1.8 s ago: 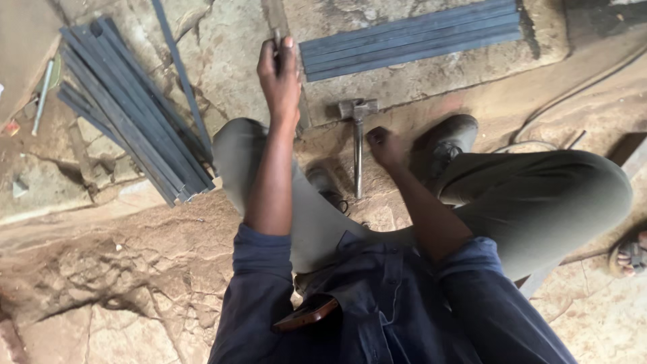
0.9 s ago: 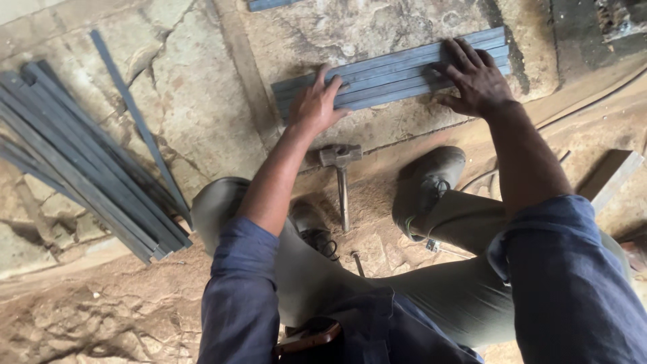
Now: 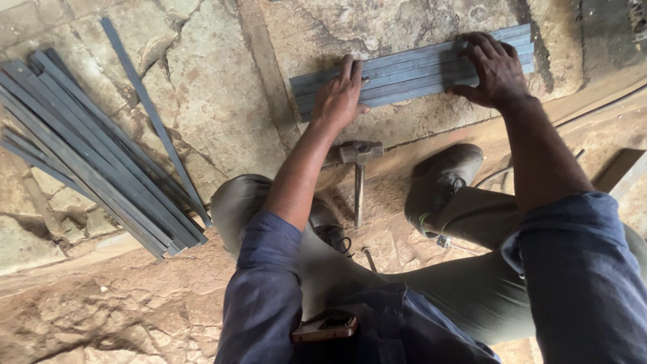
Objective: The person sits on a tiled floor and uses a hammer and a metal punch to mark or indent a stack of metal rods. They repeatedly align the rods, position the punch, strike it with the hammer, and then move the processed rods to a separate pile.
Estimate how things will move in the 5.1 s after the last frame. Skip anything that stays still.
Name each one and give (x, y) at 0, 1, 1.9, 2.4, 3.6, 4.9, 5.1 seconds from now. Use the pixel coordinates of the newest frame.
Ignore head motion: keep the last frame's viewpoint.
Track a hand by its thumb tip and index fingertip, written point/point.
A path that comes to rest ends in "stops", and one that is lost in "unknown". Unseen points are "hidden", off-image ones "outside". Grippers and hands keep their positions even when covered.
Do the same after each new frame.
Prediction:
bundle of blue-grey flat metal rods: (412, 74) (337, 99) (297, 115) (278, 125) stops
metal-handled hammer: (360, 175) (360, 175) (360, 175) (360, 175) (363, 170) (360, 200) (360, 202)
pointed metal punch: (359, 81) (293, 100) (254, 117) (244, 74) (286, 57) (257, 104) (258, 105)
left hand: (368, 112)/(356, 59) (303, 129)/(283, 79) (268, 145)/(248, 100) (256, 72)/(251, 69) (272, 36)/(283, 25) (266, 99)/(258, 97) (268, 100)/(259, 98)
right hand: (451, 95)/(463, 47) (382, 113)/(391, 63) (341, 125)/(343, 82) (394, 127)/(395, 122) (369, 170)/(368, 154) (352, 193)/(347, 190) (351, 194)/(346, 191)

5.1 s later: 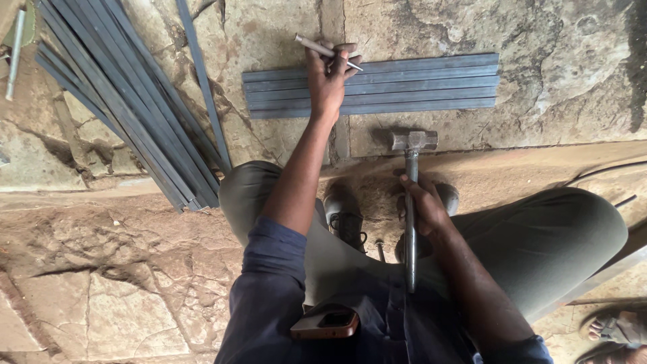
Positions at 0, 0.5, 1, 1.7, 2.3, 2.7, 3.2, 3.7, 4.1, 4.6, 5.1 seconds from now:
metal-handled hammer: (411, 187) (413, 187) (414, 188) (414, 188) (436, 171) outside (424, 155) (411, 165) stops
pointed metal punch: (329, 54) (330, 55) (330, 55) (334, 54) (368, 48) (379, 46) (346, 42) (328, 59) (333, 62) (333, 63) (343, 61)
left hand: (342, 51)/(331, 46) (344, 51)/(333, 48) (343, 53)/(334, 49) (348, 52)/(338, 48) (375, 50)/(374, 41) (383, 48)/(384, 32) (358, 41)/(355, 34) (342, 56)/(332, 52) (345, 61)/(338, 56) (346, 62)/(338, 58) (357, 62)/(354, 58)
right hand: (405, 177)/(396, 172) (405, 179)/(398, 173) (405, 179)/(399, 174) (409, 177)/(399, 174) (453, 161)/(429, 180) outside/(644, 127) (421, 152)/(415, 164) (416, 153)/(402, 170) (414, 155)/(399, 173) stops

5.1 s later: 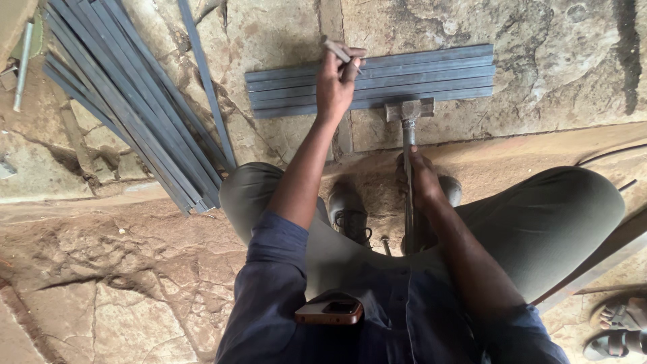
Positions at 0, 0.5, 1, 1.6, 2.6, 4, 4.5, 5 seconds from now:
metal-handled hammer: (408, 155) (598, 152) (440, 109) (413, 155) (412, 156) (410, 156) (621, 151) (449, 126)
pointed metal punch: (343, 56) (374, 59) (376, 52) (334, 61) (339, 63) (341, 65) (374, 63) (369, 66)
left hand: (356, 56)/(353, 52) (380, 60)/(382, 51) (381, 54)/(380, 41) (346, 60)/(340, 56) (351, 63)/(345, 59) (351, 64)/(347, 58) (380, 70)/(383, 66) (377, 71)/(382, 65)
right hand: (415, 146)/(400, 163) (543, 178)/(515, 160) (418, 125)/(426, 134) (397, 161)/(402, 167) (395, 162)/(401, 168) (394, 163)/(399, 169) (529, 155)/(515, 145) (425, 139)/(431, 152)

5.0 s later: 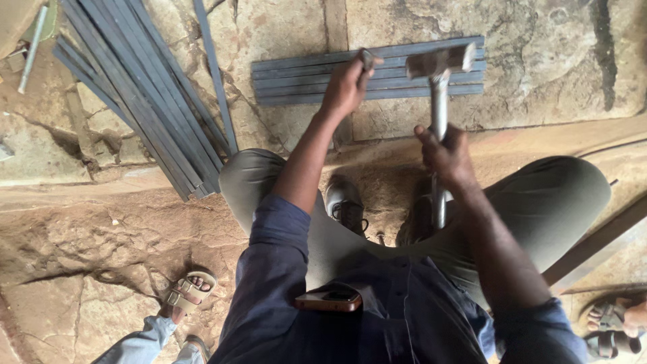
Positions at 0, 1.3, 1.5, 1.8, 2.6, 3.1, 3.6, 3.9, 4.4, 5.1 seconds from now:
metal-handled hammer: (439, 116) (407, 157) (407, 157) (494, 139) (404, 150) (400, 149) (399, 150) (400, 150) (411, 145) (419, 131)
pointed metal punch: (365, 63) (343, 68) (344, 67) (364, 66) (326, 59) (335, 70) (337, 72) (338, 72) (347, 72) (358, 88)
left hand: (373, 68)/(377, 62) (353, 68)/(347, 64) (355, 69)/(349, 64) (374, 72)/(370, 72) (339, 57)/(334, 55) (349, 72)/(343, 67) (350, 73)/(344, 68) (350, 73)/(344, 70) (362, 77)/(356, 74) (369, 80)/(366, 76)
right hand: (417, 129)/(422, 142) (391, 160)/(397, 171) (392, 160)/(395, 169) (497, 163)/(467, 152) (401, 148)/(398, 167) (405, 144)/(391, 165) (404, 143)/(390, 165) (404, 145)/(390, 167) (412, 146)/(400, 162) (409, 127)/(417, 146)

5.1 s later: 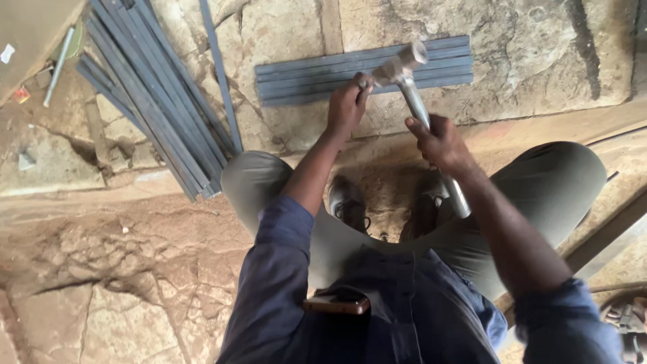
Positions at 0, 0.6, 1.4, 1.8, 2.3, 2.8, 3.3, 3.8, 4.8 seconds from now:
bundle of blue-grey flat metal rods: (364, 71) (364, 71) (364, 71) (364, 71) (364, 71) (364, 71) (364, 71) (364, 71) (373, 59)
metal-handled hammer: (421, 113) (404, 187) (402, 194) (403, 192) (403, 193) (403, 191) (404, 195) (414, 196) (414, 196)
pointed metal punch: (361, 86) (332, 52) (357, 64) (358, 62) (360, 65) (361, 66) (299, 39) (422, 98) hidden
left hand: (371, 78)/(368, 75) (344, 48)/(334, 64) (368, 77)/(351, 40) (373, 81)/(351, 31) (375, 80)/(352, 33) (376, 79)/(352, 33) (297, 48)/(295, 35) (415, 106)/(418, 97) (347, 95)/(328, 44)
right hand: (411, 112)/(419, 132) (392, 189)/(397, 200) (394, 196)/(406, 195) (392, 195)/(408, 195) (394, 197)/(407, 197) (396, 196)/(409, 196) (383, 196)/(393, 168) (428, 101)/(416, 102) (399, 88)/(431, 58)

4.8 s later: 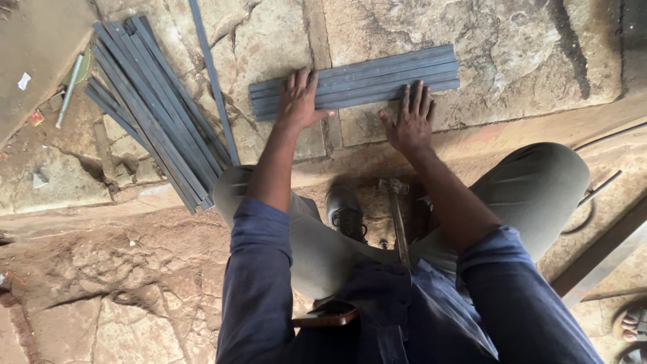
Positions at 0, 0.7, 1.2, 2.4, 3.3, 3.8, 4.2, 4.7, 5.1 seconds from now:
bundle of blue-grey flat metal rods: (354, 84) (354, 92) (366, 110) (376, 114) (405, 106) (413, 104) (432, 97) (449, 90) (462, 78)
left hand: (333, 117)/(313, 70) (358, 137)/(319, 119) (360, 150)/(338, 154) (401, 152)/(402, 147) (463, 136)/(463, 131) (427, 180)/(439, 161) (396, 104)/(397, 58) (396, 111)/(387, 55) (410, 106)/(393, 51)
right hand: (382, 110)/(411, 81) (374, 91)/(386, 49) (373, 98)/(382, 56) (374, 135)/(384, 89) (399, 118)/(407, 84) (408, 119)/(419, 88) (416, 123)/(430, 93) (437, 111)/(456, 73) (454, 99)/(460, 63)

